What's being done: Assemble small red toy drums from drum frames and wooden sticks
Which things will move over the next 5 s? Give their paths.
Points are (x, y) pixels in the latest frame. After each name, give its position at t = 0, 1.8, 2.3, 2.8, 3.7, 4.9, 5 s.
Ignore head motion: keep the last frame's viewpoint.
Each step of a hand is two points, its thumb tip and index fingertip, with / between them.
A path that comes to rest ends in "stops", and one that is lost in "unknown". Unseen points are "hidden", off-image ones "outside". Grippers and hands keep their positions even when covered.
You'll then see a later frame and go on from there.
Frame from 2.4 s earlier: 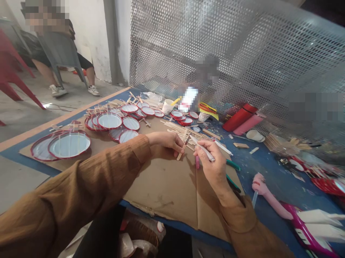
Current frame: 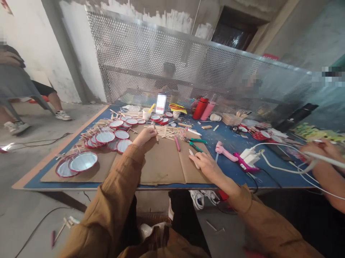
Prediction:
flat wooden stick with dark end: (156, 133) (157, 151) stops
pink hot glue gun: (225, 152) hidden (224, 141) (175, 151) (172, 153) stops
left hand: (159, 133)/(156, 136) (156, 155)/(154, 156) (162, 165)/(162, 164) (159, 163)/(160, 167) stops

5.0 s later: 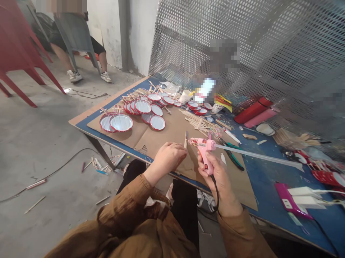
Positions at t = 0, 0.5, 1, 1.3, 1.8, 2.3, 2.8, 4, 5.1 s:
pink hot glue gun: (205, 152) (207, 153) (206, 154) (206, 156) (206, 158) (206, 158) (208, 162) (206, 152) (208, 161)
right hand: (206, 152)/(199, 152) (206, 152)/(200, 152) (206, 155)/(201, 154) (206, 157)/(200, 156) (206, 159)/(201, 158) (207, 159)/(200, 159) (208, 164)/(201, 162) (206, 152)/(201, 154) (208, 162)/(202, 162)

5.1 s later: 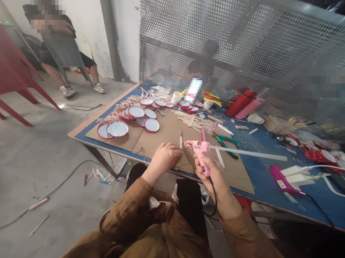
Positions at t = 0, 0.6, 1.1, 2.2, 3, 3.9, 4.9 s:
pink hot glue gun: (201, 154) (201, 152) (218, 152) (257, 163) stops
red drum frame with white skin: (152, 125) (152, 125) (152, 125) (152, 125) (152, 125) (158, 126) (187, 139)
left hand: (182, 156)/(182, 156) (181, 155)/(182, 156) (181, 155)/(183, 156) (171, 136)/(170, 139) (173, 143)/(165, 149) (172, 139)/(164, 148) (182, 143)/(178, 133)
right hand: (201, 154)/(196, 156) (201, 153)/(197, 155) (218, 152)/(211, 152) (244, 143)/(242, 145) (175, 119)/(177, 123) (154, 133)/(160, 122) (183, 147)/(188, 133)

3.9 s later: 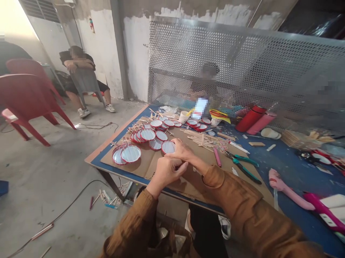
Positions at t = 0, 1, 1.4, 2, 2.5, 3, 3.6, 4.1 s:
red drum frame with white skin: (169, 148) (201, 162) (200, 166) (197, 166) stops
left hand: (185, 163)/(177, 172) (195, 167)/(190, 155) (198, 176)/(195, 159) (193, 171)/(192, 160) (192, 170)/(191, 162) (190, 171)/(188, 162) (190, 171)/(189, 159) (181, 158)/(178, 161)
right hand: (165, 155)/(170, 143) (197, 171)/(200, 155) (197, 176)/(199, 159) (194, 175)/(196, 161) (193, 174)/(195, 161) (192, 176)/(195, 162) (192, 178)/(195, 161) (217, 161)/(218, 166)

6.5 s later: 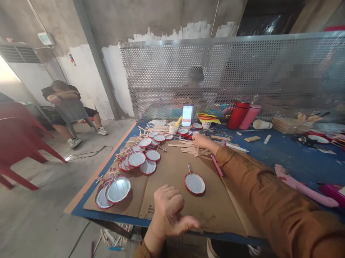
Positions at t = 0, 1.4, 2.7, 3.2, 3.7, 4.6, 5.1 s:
thin plain wooden stick: hidden hidden (168, 150) (168, 150) (168, 153) (181, 166) (200, 194)
left hand: (201, 226)/(178, 214) (199, 225)/(178, 213) (200, 217)/(179, 211) (200, 216)/(179, 211) (200, 214)/(181, 210) (176, 179)/(174, 173) (192, 198)/(191, 201)

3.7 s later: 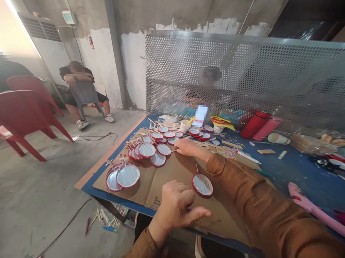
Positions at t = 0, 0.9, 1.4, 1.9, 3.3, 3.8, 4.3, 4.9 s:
thin plain wooden stick: (176, 150) (191, 165) (207, 196) (198, 177) (195, 181) (194, 179) (193, 177) (202, 181)
green-handled cutting pliers: hidden (263, 179) (263, 179) (263, 179) (281, 171) (328, 185) (284, 224) (250, 237)
left hand: (213, 216)/(189, 208) (187, 177)/(184, 170) (200, 199)/(197, 201) (194, 188)/(192, 190) (190, 188)/(189, 185) unknown
right hand: (178, 150)/(176, 150) (208, 165)/(205, 168) (227, 204)/(226, 208) (330, 221)/(321, 214) (264, 159)/(260, 165) (307, 181)/(272, 170) (275, 240)/(251, 212) (249, 248)/(227, 225)

